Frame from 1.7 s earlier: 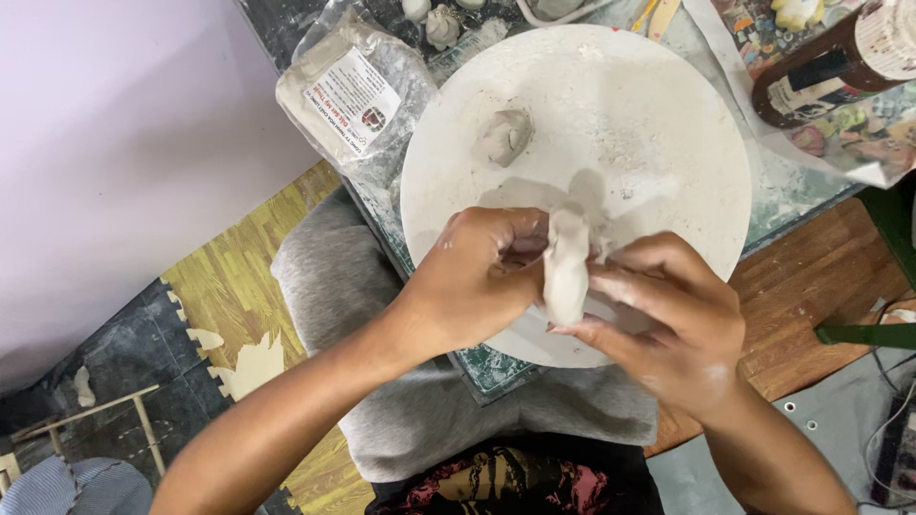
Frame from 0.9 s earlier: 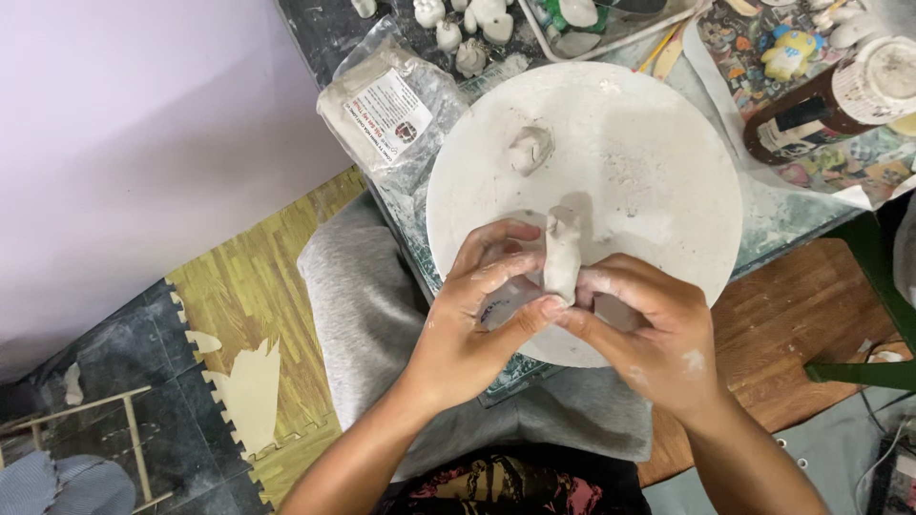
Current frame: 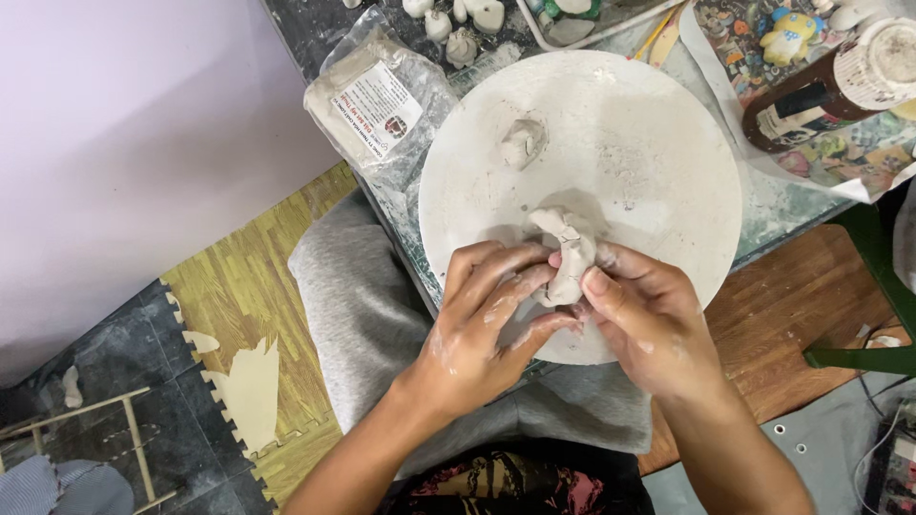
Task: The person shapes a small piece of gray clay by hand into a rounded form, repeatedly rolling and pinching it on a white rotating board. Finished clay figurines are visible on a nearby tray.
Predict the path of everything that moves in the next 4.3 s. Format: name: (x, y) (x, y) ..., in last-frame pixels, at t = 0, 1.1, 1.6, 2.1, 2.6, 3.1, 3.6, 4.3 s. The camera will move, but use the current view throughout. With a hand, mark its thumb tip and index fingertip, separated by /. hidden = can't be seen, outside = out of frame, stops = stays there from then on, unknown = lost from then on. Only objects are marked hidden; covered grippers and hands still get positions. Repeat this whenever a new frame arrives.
gray clay coil ring: (568, 256) (578, 266) (576, 264) (586, 275) (582, 279) (578, 266) (573, 281) (546, 298)
left hand: (568, 330)/(552, 271) (573, 319)/(559, 275) (571, 317)/(556, 283) (571, 332)/(531, 201) (575, 343)/(546, 227) (577, 321)/(554, 220) (580, 331)/(574, 232) (552, 308)/(569, 273)
right hand: (598, 280)/(569, 254) (588, 287)/(569, 265) (581, 296)/(569, 274) (661, 290)/(602, 277) (602, 329)/(590, 285) (602, 321)/(611, 238) (603, 317)/(621, 269) (568, 361)/(579, 268)

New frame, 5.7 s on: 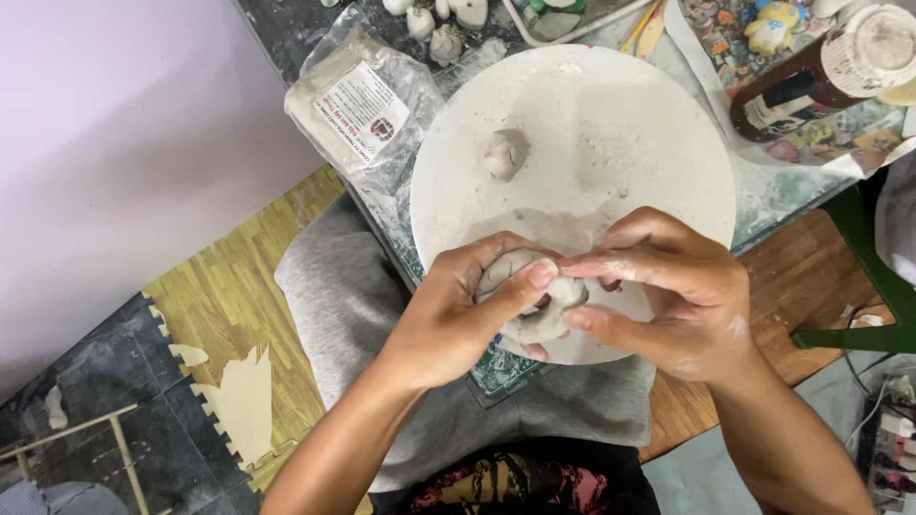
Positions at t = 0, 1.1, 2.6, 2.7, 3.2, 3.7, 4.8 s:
gray clay coil ring: (532, 295) (534, 283) (538, 275) (542, 273) (551, 264) (552, 261) (558, 259)
left hand: (544, 266)/(565, 269) (550, 258)/(563, 257) (559, 274)/(566, 251) (558, 271)/(567, 250) (541, 239)/(560, 220) (550, 253)/(561, 216) (545, 269)/(544, 220)
right hand: (571, 323)/(576, 258) (567, 264)/(577, 239) (568, 285)/(594, 250) (563, 277)/(598, 247) (584, 259)/(579, 201) (589, 282)/(602, 230) (583, 260)/(588, 220)

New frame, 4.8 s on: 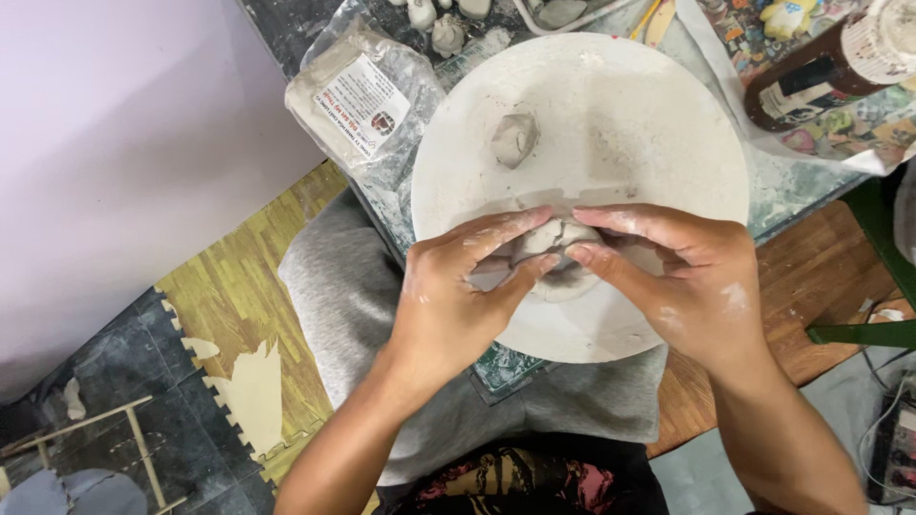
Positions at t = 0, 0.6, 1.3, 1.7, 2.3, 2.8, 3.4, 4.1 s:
left hand: (545, 265)/(543, 215) (544, 261)/(556, 206) (521, 264)/(532, 232) (547, 244)/(554, 229) (531, 240)/(533, 222) (535, 250)/(544, 195) (533, 266)/(547, 235) (558, 268)/(564, 233)
right hand: (585, 255)/(589, 214) (578, 246)/(591, 216) (572, 247)/(576, 219) (584, 243)/(575, 218) (582, 253)/(578, 225) (592, 246)/(593, 189) (590, 270)/(587, 230) (564, 274)/(561, 229)

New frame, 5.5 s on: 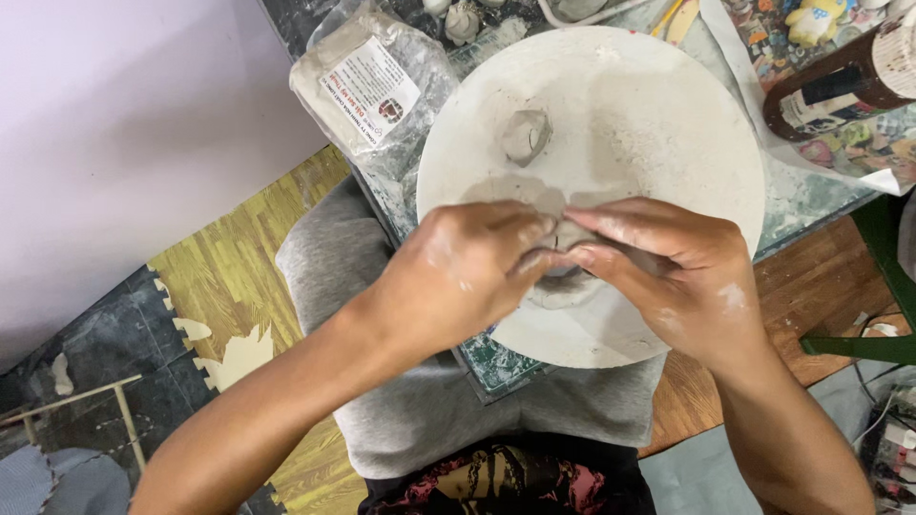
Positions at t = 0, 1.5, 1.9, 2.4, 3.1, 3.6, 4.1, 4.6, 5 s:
gray clay coil ring: (564, 260) (560, 254) (574, 264) (565, 273) (578, 237) (581, 265) (557, 248) (562, 262) (555, 260)
left hand: (544, 248)/(536, 241) (565, 270)/(576, 251) (570, 251)/(571, 251) (584, 252)/(583, 266) (556, 204)/(608, 239) (579, 255)/(610, 264) (556, 309)/(570, 244) (527, 304)/(549, 281) (536, 318)/(561, 276)
right hand: (579, 265)/(576, 214) (589, 276)/(605, 239) (584, 275)/(604, 229) (574, 264)/(590, 230) (601, 254)/(612, 205) (598, 281)/(611, 241) (598, 325)/(587, 271) (592, 319)/(560, 284) (586, 323)/(573, 281)

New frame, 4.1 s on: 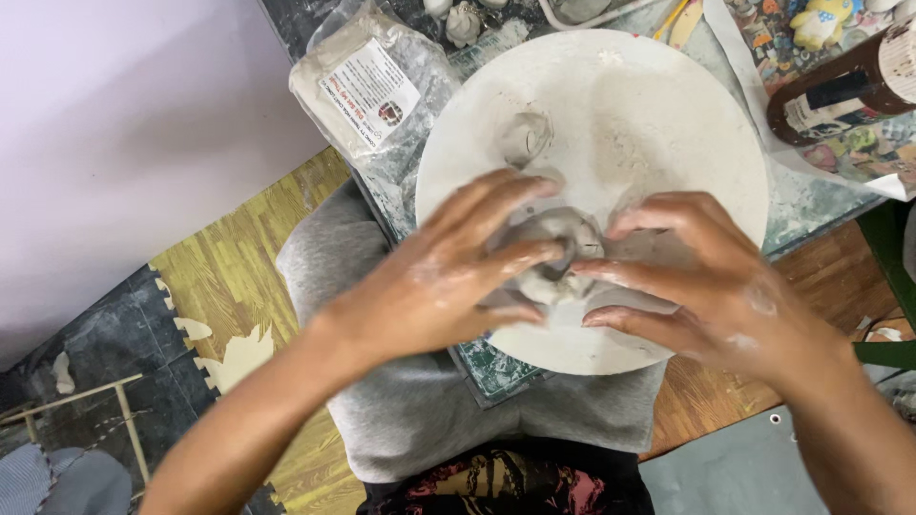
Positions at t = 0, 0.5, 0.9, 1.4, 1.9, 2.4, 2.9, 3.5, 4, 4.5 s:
gray clay coil ring: (555, 255) (560, 268) (553, 267) (558, 263) (550, 279) (556, 270) (559, 267) (592, 274) (580, 239) (575, 219)
left hand: (554, 316)/(568, 252) (525, 311)/(547, 288) (534, 325)/(559, 284) (532, 308)/(541, 289) (529, 336)/(547, 305) (522, 305)/(566, 264) (515, 305)/(537, 268) (547, 302)/(580, 249) (551, 281)/(563, 210) (556, 269)/(554, 159)
right hand: (597, 332)/(586, 278) (590, 326)/(558, 291) (585, 330)/(571, 288) (579, 317)/(568, 295) (566, 340)/(584, 314) (561, 333)/(559, 289) (565, 336)/(554, 290) (621, 300)/(592, 261) (610, 258)/(623, 209) (626, 223)/(631, 177)

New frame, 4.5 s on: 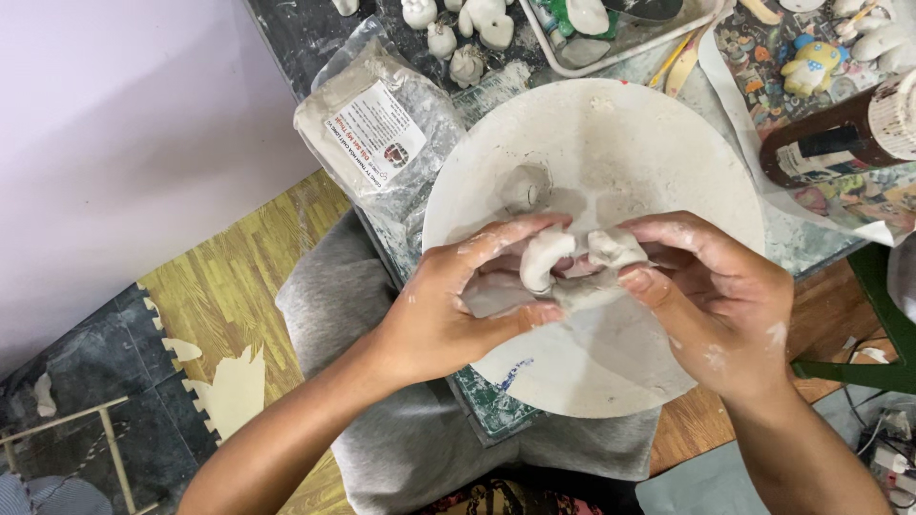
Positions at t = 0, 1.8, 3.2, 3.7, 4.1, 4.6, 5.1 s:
gray clay coil ring: (578, 269) (398, 44) (382, 53) (382, 53) (390, 46) (441, 106) (492, 269)
left hand: (560, 320)/(559, 213) (386, 5)/outside (354, 15)/(399, 3) (350, 11)/outside (362, 9)/outside (435, 49)/(487, 45) (499, 222)/(545, 203)
right hand: (627, 272)/(632, 227) outside outside unknown

